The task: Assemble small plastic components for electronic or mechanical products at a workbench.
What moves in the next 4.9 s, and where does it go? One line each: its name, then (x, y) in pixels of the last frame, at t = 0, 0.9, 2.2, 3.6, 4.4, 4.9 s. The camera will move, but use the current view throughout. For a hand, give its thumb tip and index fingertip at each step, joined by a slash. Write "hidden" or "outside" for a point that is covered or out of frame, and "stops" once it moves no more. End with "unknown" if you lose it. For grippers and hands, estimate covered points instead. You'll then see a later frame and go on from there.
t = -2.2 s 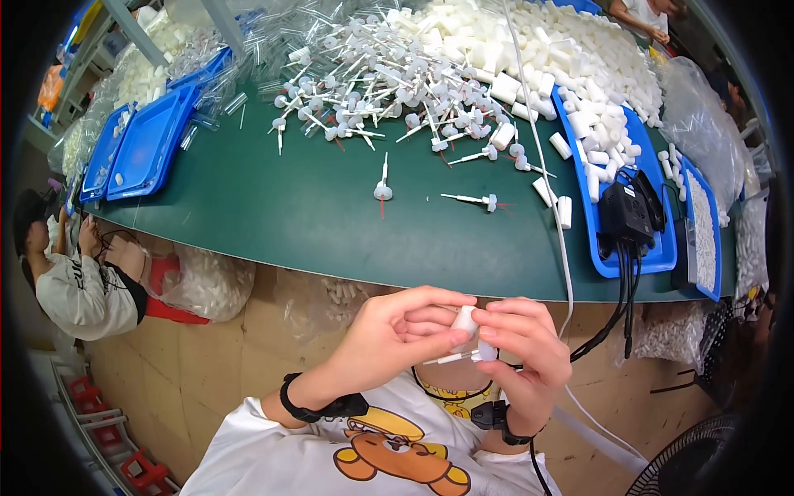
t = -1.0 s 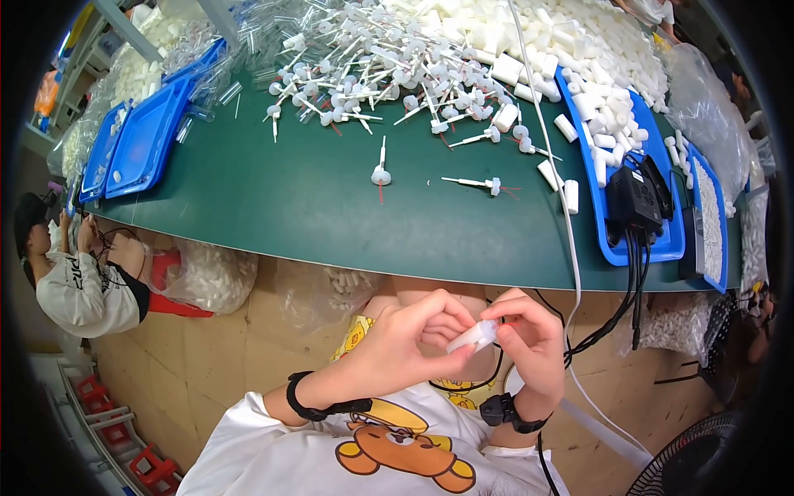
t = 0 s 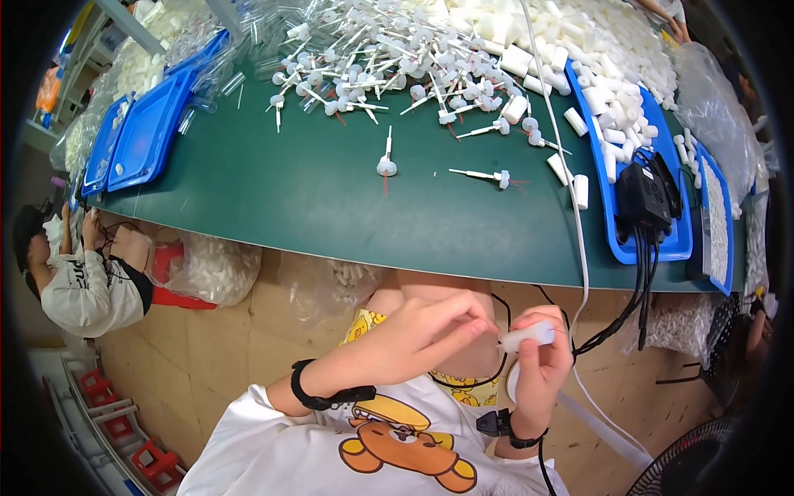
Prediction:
grey-capped white stem with red wire: (542, 332) (546, 325) (535, 334) (516, 233) stops
left hand: (476, 331)/(478, 329) (390, 98)/(391, 91) (544, 121)/(547, 98) outside outside (337, 3)/outside
right hand: (516, 339)/(519, 325) (523, 329)/(527, 319) (519, 341)/(526, 332) (498, 232)/(517, 228) stops

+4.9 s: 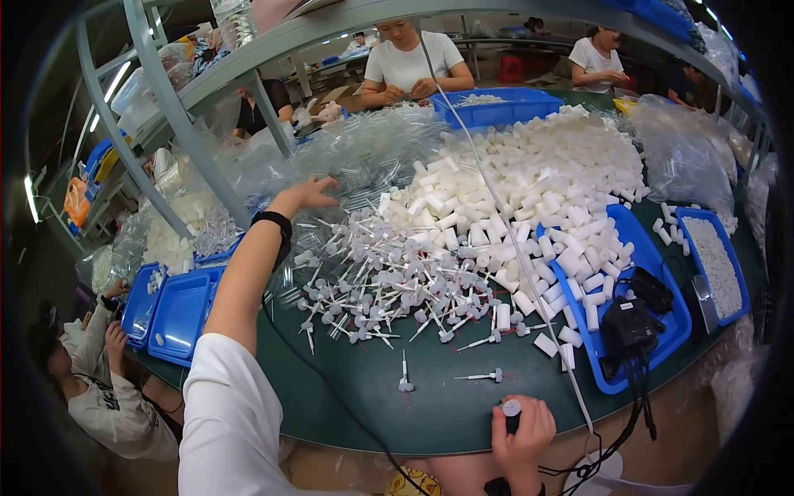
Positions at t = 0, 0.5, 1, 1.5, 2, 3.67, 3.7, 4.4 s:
grey-capped white stem with red wire: (511, 408) (509, 408) (507, 406) (505, 403) (499, 404) (542, 413) (547, 412) (296, 410)
left hand: (333, 207)/(337, 187) (312, 224)/(306, 213) (303, 236)/(290, 226) (305, 243)/(288, 237) (316, 246)/(297, 241) (289, 235)/(288, 226) (290, 233)/(288, 223) (275, 255)/(284, 268)
right hand: (497, 409)/(512, 403) (495, 409)/(513, 399) (493, 408)/(510, 397) (490, 406)/(508, 395) (489, 407)/(505, 396) (524, 420)/(536, 409) (526, 421)/(537, 410) (292, 421)/(298, 401)

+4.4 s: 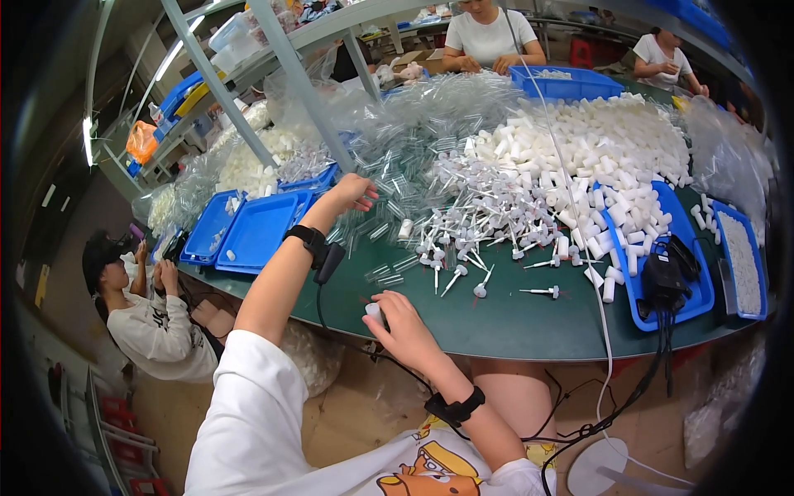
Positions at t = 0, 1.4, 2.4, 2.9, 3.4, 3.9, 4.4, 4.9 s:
white plastic cylinder: hidden (531, 346) (548, 326) (553, 328) (551, 319) (548, 342) (496, 336) (501, 340)
grey-capped white stem with red wire: (373, 310) (549, 339) (568, 325) (573, 323) (568, 312) (570, 335) (516, 336) (519, 341)
clear plastic tube: hidden (472, 334) (517, 327) (531, 337) (532, 331) (522, 352) (472, 337) (478, 345)
left hand: (370, 180)/(375, 193) (462, 350)/(486, 314) (525, 335)/(530, 319) (543, 347)/(537, 330) (545, 342)/(534, 330) (536, 358)/(529, 362) (484, 346)/(486, 348) (487, 352)/(491, 344)
right hand: (368, 320)/(376, 303) (524, 352)/(528, 333) (545, 339)/(550, 311) (547, 338)/(549, 314) (546, 325)/(550, 305) (546, 352)/(544, 329) (496, 341)/(496, 323) (502, 344)/(499, 327)

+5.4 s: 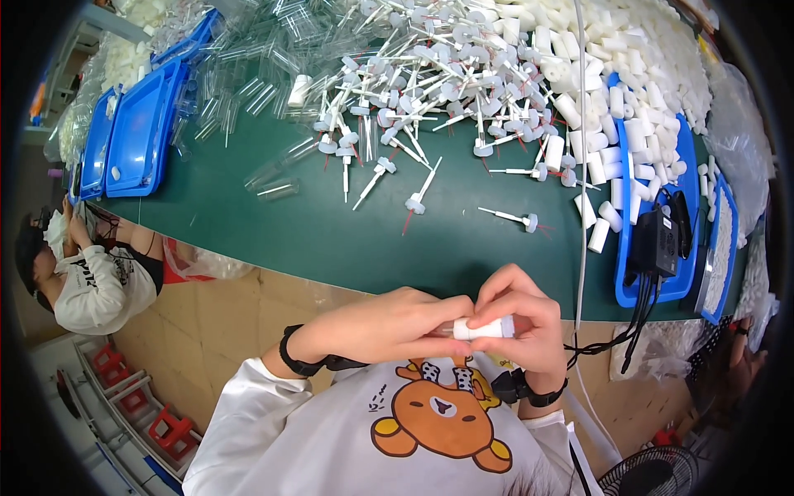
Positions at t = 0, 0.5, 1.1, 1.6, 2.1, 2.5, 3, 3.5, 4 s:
white plastic cylinder: (474, 329) (476, 303) (469, 299) (473, 298) (469, 284) (469, 277) (492, 263) (487, 271) hidden
grey-capped white stem with red wire: (506, 326) (509, 301) (487, 292) (489, 281) (476, 280) (481, 265) (504, 245) (497, 256) (492, 260)
left hand: (466, 349)/(460, 327) (487, 320)/(482, 301) (482, 307)/(497, 288) (477, 259)/(484, 304) (466, 258)/(479, 288) (470, 246)/(487, 277) (502, 258)/(503, 268) (497, 261)/(510, 269) (508, 254)/(501, 273)
right hand: (469, 343)/(472, 317) (491, 317)/(486, 279) (439, 342)/(485, 256) (437, 311)/(476, 249) (457, 280)/(472, 244) (475, 271)/(479, 233) (514, 233)/(445, 230) (505, 246)/(440, 245) (493, 265)/(444, 243)

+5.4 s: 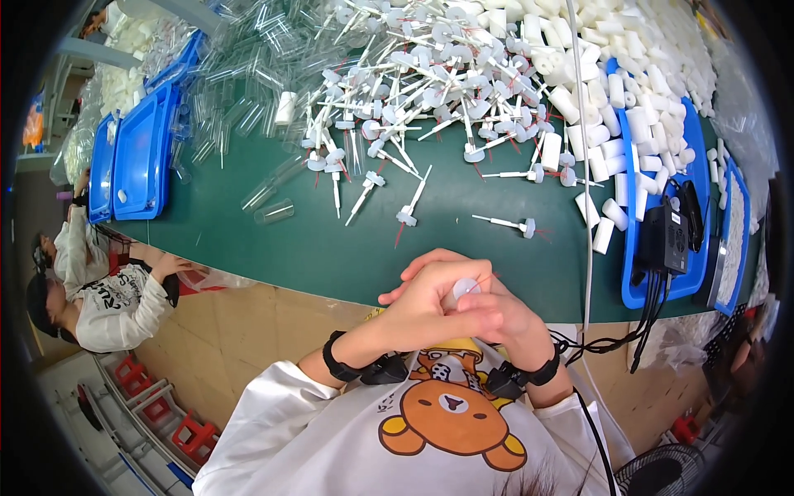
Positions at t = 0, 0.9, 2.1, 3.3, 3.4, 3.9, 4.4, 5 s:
white plastic cylinder: (457, 300) (462, 297) hidden hidden hidden (349, 338) (298, 315) hidden
grey-capped white stem with red wire: (466, 289) (471, 269) (481, 306) (321, 294) (318, 297) (343, 325) (289, 309) hidden
clear plastic tube: hidden hidden hidden hidden hidden (359, 371) (437, 349) (442, 289)
left hand: (491, 308)/(481, 308) (467, 277)/(486, 271) (508, 336)/(507, 298) (323, 286)/(316, 276) (318, 291)/(313, 278) (327, 299)/(357, 341) (269, 310)/(303, 313) (344, 305)/(335, 273)
right hand: (457, 304)/(411, 279) (501, 242)/(424, 251) (459, 330)/(416, 293) (474, 276)/(443, 262) (474, 277)/(443, 263) (391, 382)/(411, 353) (410, 358)/(423, 331) (446, 315)/(461, 294)

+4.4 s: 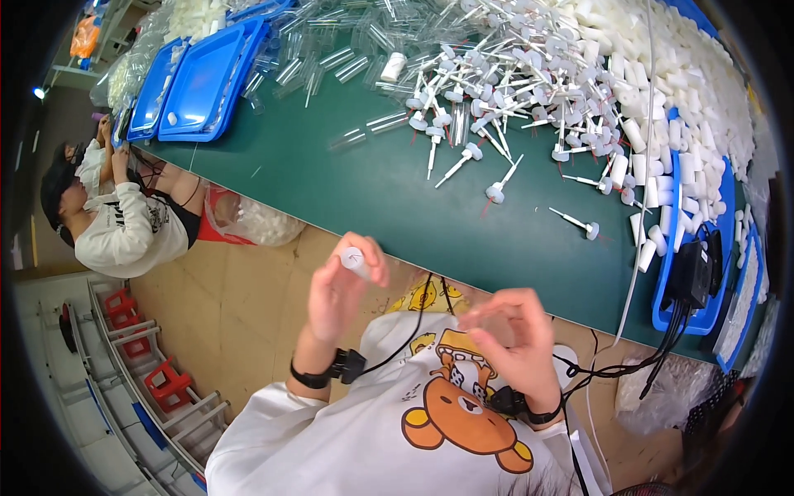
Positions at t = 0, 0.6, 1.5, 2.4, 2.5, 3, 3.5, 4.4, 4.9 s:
clear plastic tube: (494, 327) (508, 270) (527, 255) (532, 228) (531, 230) (530, 232) hidden hidden hidden
grey-capped white stem with red wire: (587, 228) (587, 228) (604, 235) (601, 292) (570, 295) (565, 292) (611, 302) (597, 306) (614, 317)
white plastic cylinder: (646, 255) (646, 255) (646, 255) (604, 263) (573, 265) (569, 255) (560, 267) (568, 289) (570, 304)
left hand: (331, 253)/(366, 266) (388, 278)/(385, 244) (530, 228)/(545, 247) (547, 260)/(545, 241) (547, 259)/(545, 235) (549, 266)/(544, 238) (550, 285)/(540, 254) (558, 295)/(539, 271) (554, 307)/(541, 291)
right hand: (465, 334)/(485, 307) (507, 296)/(524, 279) (601, 254)/(618, 238) (598, 302)/(620, 272) (565, 312)/(588, 277) (559, 307)/(581, 275) (596, 317)/(607, 283) (585, 315)/(596, 286) (607, 326)/(611, 296)

